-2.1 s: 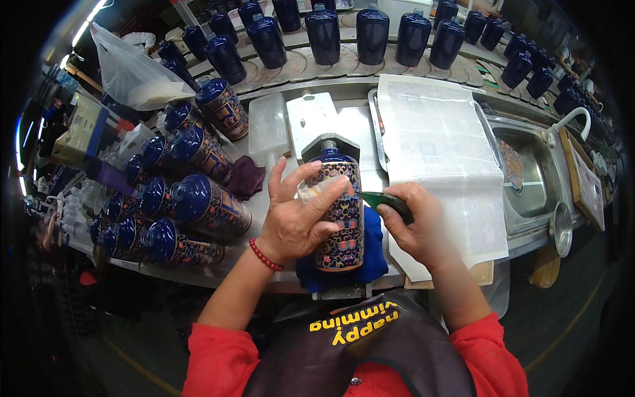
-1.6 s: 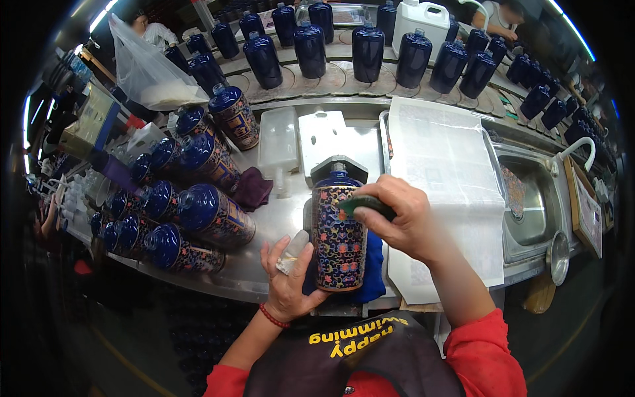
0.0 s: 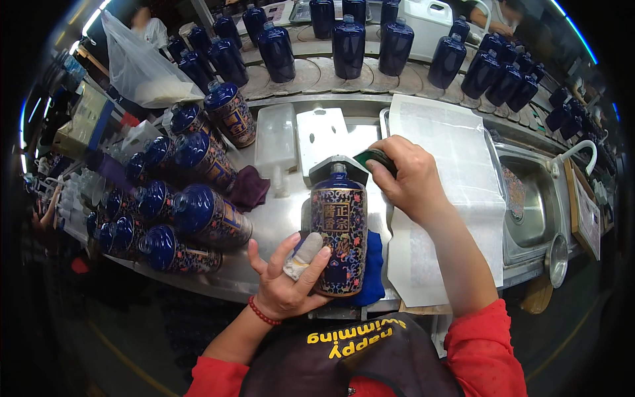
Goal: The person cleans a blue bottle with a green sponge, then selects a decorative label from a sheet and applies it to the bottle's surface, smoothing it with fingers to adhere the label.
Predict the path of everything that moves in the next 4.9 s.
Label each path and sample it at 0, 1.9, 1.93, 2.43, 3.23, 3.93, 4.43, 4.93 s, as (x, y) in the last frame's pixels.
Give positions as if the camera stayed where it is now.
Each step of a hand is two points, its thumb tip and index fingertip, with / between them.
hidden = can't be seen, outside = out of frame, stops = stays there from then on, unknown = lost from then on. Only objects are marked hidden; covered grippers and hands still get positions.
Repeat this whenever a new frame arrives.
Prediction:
green scraper pad: (375, 161) (371, 222) (367, 218) (361, 193) (347, 178) (366, 190) (367, 208) (375, 213)
left hand: (339, 296)/(327, 251) (316, 278)/(307, 219) (318, 289)/(305, 226) (342, 290)/(327, 252) (350, 290)/(333, 248) (344, 289)/(325, 243) (344, 286)/(318, 235) (349, 289)/(315, 229)
right hand: (362, 177)/(363, 166) (366, 222)/(367, 208) (361, 219)/(360, 205) (355, 188)/(355, 176) (341, 169)/(340, 159) (362, 184)/(362, 172) (360, 207)/(358, 193) (374, 222)/(368, 207)

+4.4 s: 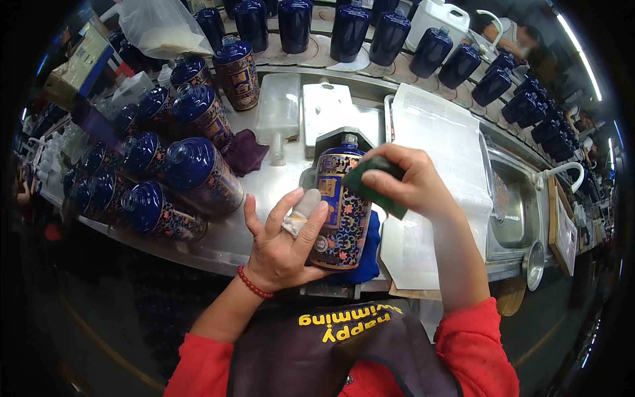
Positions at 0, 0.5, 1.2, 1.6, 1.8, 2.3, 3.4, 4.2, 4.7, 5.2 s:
blue bottle with floral decoration: (340, 206) (342, 206) (345, 204) (341, 201) (341, 201) (345, 197) (239, 153) (269, 69) (276, 71) (276, 71)
green scraper pad: (375, 184) (385, 189) (391, 207) (402, 238) (398, 244) hidden hidden hidden hidden hidden
plain blue bottle: hidden hidden hidden hidden hidden hidden hidden (424, 52) (399, 53) (380, 127)
left hand: (341, 263)/(322, 206) (345, 266)/(320, 199) (338, 236)/(347, 171) (332, 299)/(341, 260) (308, 282)/(307, 240) (339, 117)/(353, 138) (186, 24)/(191, 32) (267, 29)/(250, 29) (293, 179)/(282, 165) (384, 185)/(338, 90)
right hand: (369, 182)/(367, 168) (382, 199)/(381, 182) (389, 197)/(388, 187) (400, 233)/(401, 223) (397, 243)/(397, 228) (358, 252)/(373, 215) (360, 192)/(395, 149) (425, 61)/(424, 52) (401, 29)/(410, 30) unknown

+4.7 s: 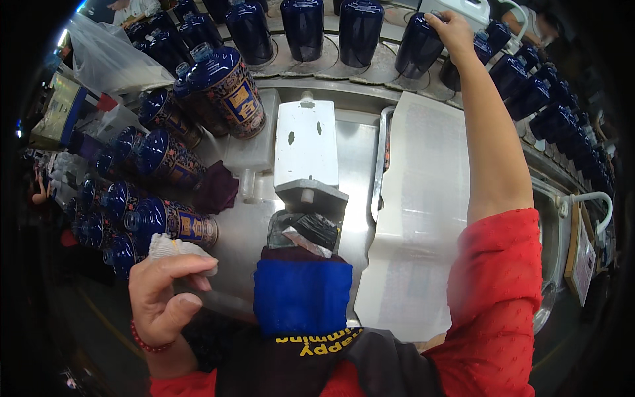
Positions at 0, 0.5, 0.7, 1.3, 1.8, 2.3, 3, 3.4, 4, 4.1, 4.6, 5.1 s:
plain blue bottle: (421, 45) (363, 177) (295, 305) (304, 268) (303, 279) (300, 275) stops
white cover paper: (422, 208) (422, 208) (422, 208) (422, 208) (422, 208) (422, 208) (438, 216) (431, 224) (424, 229) (424, 229) (425, 230) (450, 159)
left hand: (199, 310)/(210, 262) (283, 343)/(261, 173) (280, 319)/(295, 237) (275, 247)/(312, 247) (269, 227)/(311, 236) (341, 319)/(355, 313) (364, 306)/(374, 305) (373, 331)/(371, 319) (372, 326)/(371, 319) (371, 326)/(370, 319) (373, 326)/(374, 323) (458, 227)/(465, 194)

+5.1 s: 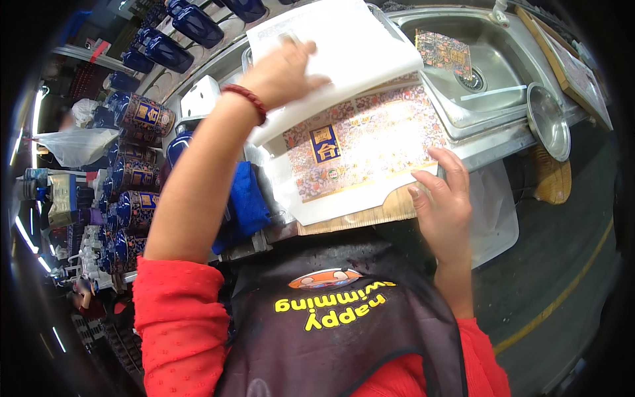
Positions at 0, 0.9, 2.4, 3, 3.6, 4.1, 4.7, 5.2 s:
plain blue bottle: (180, 147) (180, 147) (180, 147) (180, 147) (213, 185) stops
white cover paper: (337, 55) (331, 9) (463, 268) hidden hidden hidden hidden hidden
sheet of floral labels: (359, 149) (351, 101) (352, 102) (327, 101) (343, 101) (327, 105) (296, 108) (302, 109)
left hand: (315, 74)/(301, 51) (301, 24)/(297, 27) (445, 273)/(463, 259) (181, 228)/(173, 203) (200, 225)/(199, 203) stops
right hand: (414, 188)/(417, 173) (421, 182)/(424, 168) (501, 219)/(494, 213) (368, 32)/(356, 21) (310, 18)/(314, 11) (312, 18)/(310, 12) (357, 68)/(352, 63) (360, 64)/(356, 61)

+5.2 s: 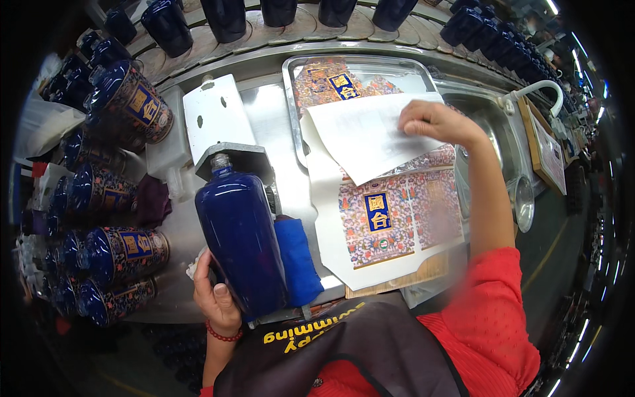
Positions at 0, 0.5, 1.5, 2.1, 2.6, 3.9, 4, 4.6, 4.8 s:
loose floral label: (332, 84) (332, 84) (332, 82) (331, 84) (367, 77) (386, 79) (383, 79) (388, 78) (390, 78)
right hand: (409, 131)/(403, 124) (385, 86)/(380, 78) (356, 76)/(351, 64) (339, 82)/(342, 68) (371, 70)/(380, 63) (392, 82)/(387, 77) (389, 78)/(385, 74) (337, 58)/(339, 50) (343, 46)/(346, 40)

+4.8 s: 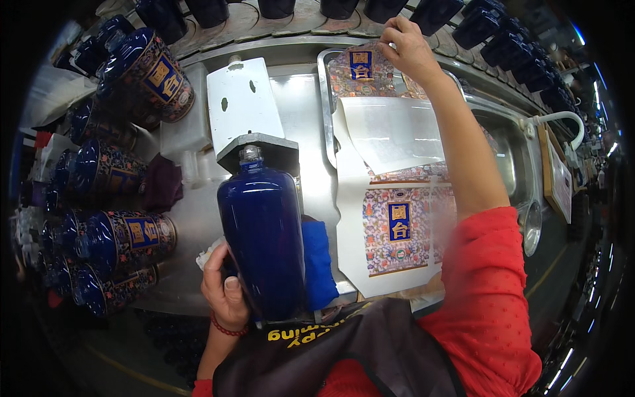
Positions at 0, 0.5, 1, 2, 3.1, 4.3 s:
green scraper pad: hidden (430, 134) (428, 174) (445, 187) hidden hidden
loose floral label: (360, 69) (389, 122) (391, 152) (398, 170) (417, 179) (408, 158)
left hand: (232, 279)/(223, 241) (223, 309)/(204, 261) (380, 241)/(386, 225) (395, 205)/(406, 196) (435, 195)/(430, 178) (401, 164)/(398, 159)
right hand: (381, 46)/(384, 40) (418, 156)/(424, 151) (420, 193)/(426, 189) (436, 206)/(442, 204) (451, 190)/(441, 185) (438, 150)/(439, 148)

